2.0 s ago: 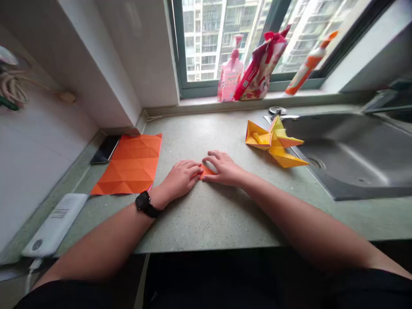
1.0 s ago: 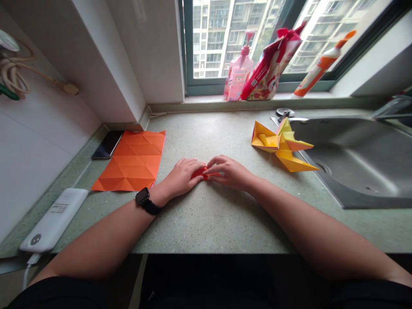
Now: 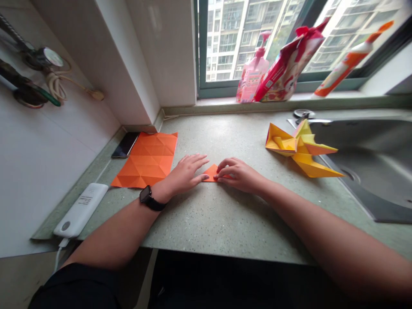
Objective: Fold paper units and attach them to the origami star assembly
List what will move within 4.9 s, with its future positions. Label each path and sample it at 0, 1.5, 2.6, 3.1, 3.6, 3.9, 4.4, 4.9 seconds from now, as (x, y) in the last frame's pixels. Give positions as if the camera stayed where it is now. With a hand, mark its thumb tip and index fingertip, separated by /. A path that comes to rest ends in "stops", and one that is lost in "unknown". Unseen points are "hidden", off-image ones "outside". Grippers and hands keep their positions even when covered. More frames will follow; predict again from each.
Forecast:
orange folded paper boat: (212, 173) (214, 173) (220, 172) (219, 173) (218, 167) (217, 168) (218, 161) (226, 150)
left hand: (207, 177)/(210, 162) (210, 180)/(209, 169) (214, 172)/(212, 174) (219, 177)/(218, 180) (214, 171)/(208, 173) (213, 169)/(208, 171) (207, 167)/(203, 171) (199, 159)/(198, 152)
right hand: (217, 180)/(215, 182) (222, 182)/(219, 171) (224, 172)/(223, 171) (221, 173)/(222, 178) (227, 165)/(228, 169) (225, 168)/(226, 173) (231, 161)/(233, 165) (242, 152)/(243, 155)

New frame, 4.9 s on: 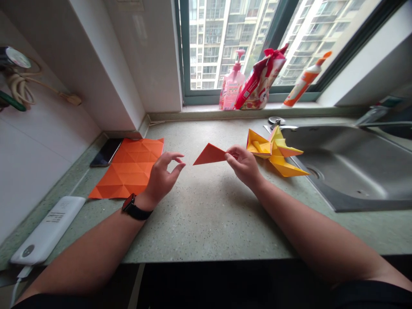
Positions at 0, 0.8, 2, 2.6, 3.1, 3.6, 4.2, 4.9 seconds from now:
orange folded paper boat: (210, 154) (200, 170) (201, 169) (201, 175) (201, 179) stops
left hand: (184, 164)/(184, 158) (198, 179)/(199, 159) (188, 171)/(196, 161) (198, 175)/(197, 170) (197, 177)/(199, 172) (200, 183)/(203, 172) (204, 189)/(204, 169) (197, 181)/(201, 168)
right hand: (224, 156)/(226, 159) (205, 180)/(209, 174) (214, 171)/(205, 163) (207, 173)/(204, 170) (206, 174)/(201, 171) (204, 178)/(201, 174) (204, 186)/(200, 172) (203, 185)/(202, 166)

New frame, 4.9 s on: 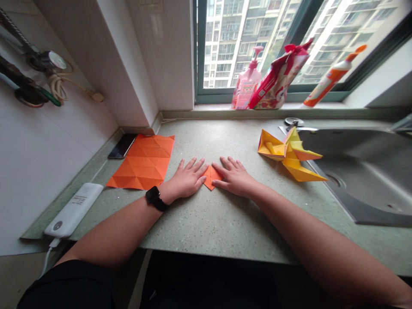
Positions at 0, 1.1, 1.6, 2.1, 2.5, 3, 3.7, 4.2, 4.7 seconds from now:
orange folded paper boat: (211, 177) (211, 172) (210, 172) (213, 174) (214, 167) (216, 152) (208, 163) (213, 167) (214, 168)
left hand: (205, 178)/(209, 167) (209, 173)/(204, 176) (209, 174)/(206, 175) (209, 174)/(206, 176) (198, 162)/(196, 164) (188, 155)/(186, 156) (206, 176)/(205, 169) (202, 168)/(201, 169) (207, 172)/(203, 177)
right hand: (210, 183)/(211, 165) (214, 174)/(216, 177) (213, 175)/(212, 175) (217, 173)/(210, 174) (228, 161)/(225, 163) (246, 147)/(245, 148) (229, 162)/(226, 163) (220, 169)/(221, 166) (219, 168)/(218, 171)

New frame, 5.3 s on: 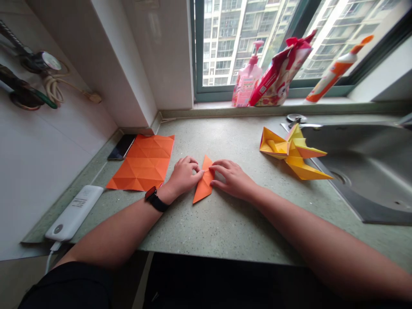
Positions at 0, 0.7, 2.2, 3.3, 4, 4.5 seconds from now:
orange folded paper boat: (205, 181) (204, 182) (207, 177) (208, 175) (209, 176) (212, 176)
left hand: (203, 172)/(200, 176) (205, 178)/(214, 169) (204, 172)/(210, 170) (197, 179)/(205, 181) (200, 177)/(203, 179) (204, 178)/(208, 178)
right hand: (210, 182)/(208, 172) (214, 185)/(210, 187) (217, 171)/(211, 158) (216, 174)/(214, 179) stops

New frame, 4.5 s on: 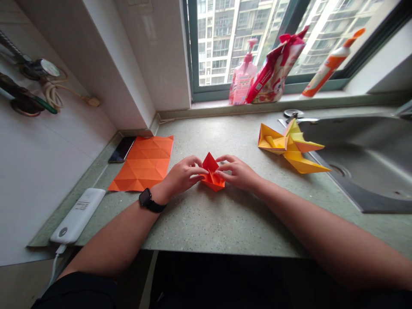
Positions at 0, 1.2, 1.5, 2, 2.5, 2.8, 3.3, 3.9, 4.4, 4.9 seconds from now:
orange folded paper boat: (212, 173) (215, 173) (214, 173) (211, 172) (218, 163) (233, 151) (365, 131) (321, 144) (308, 144) (316, 146)
left hand: (204, 176)/(208, 176) (195, 170)/(204, 172) (194, 172)/(205, 176) (193, 176)/(204, 182) (205, 170)/(199, 168) (206, 168)/(200, 174) (274, 173)/(274, 170) (280, 162)/(285, 160) (284, 159)/(285, 163) (284, 158)/(288, 161)
right hand: (215, 174)/(212, 175) (219, 165)/(219, 169) (212, 168)/(219, 173) (219, 168)/(225, 174) (219, 164)/(225, 169) (236, 150)/(238, 156) (377, 123)/(365, 135) (323, 139)/(326, 145) (311, 143)/(318, 148) (312, 145)/(324, 148)

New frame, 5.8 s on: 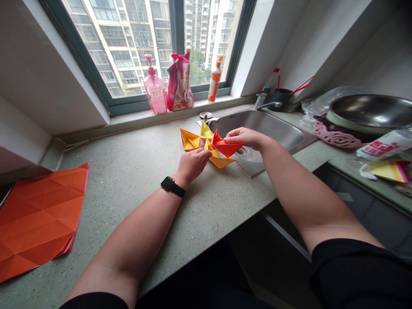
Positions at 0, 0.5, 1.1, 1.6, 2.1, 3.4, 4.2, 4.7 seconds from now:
orange folded paper boat: (225, 145) (227, 145) (226, 146) (226, 146) (226, 147) (219, 155) (209, 157) (212, 152)
yellow folded paper boat: (220, 160) (220, 161) (220, 161) (220, 161) (220, 161) (218, 167) (213, 168) (216, 163)
left hand: (210, 156)/(210, 159) (210, 156)/(210, 159) (210, 156)/(210, 160) (210, 156)/(210, 160) (210, 157)/(211, 160) (207, 161)/(209, 164) (204, 164)/(201, 168) (201, 161)/(205, 159)
right hand: (220, 144)/(227, 145) (224, 144)/(228, 145) (224, 146)/(228, 145) (222, 145)/(229, 145) (221, 146)/(229, 146) (216, 154)/(221, 154) (217, 161)/(221, 162) (215, 154)/(219, 157)

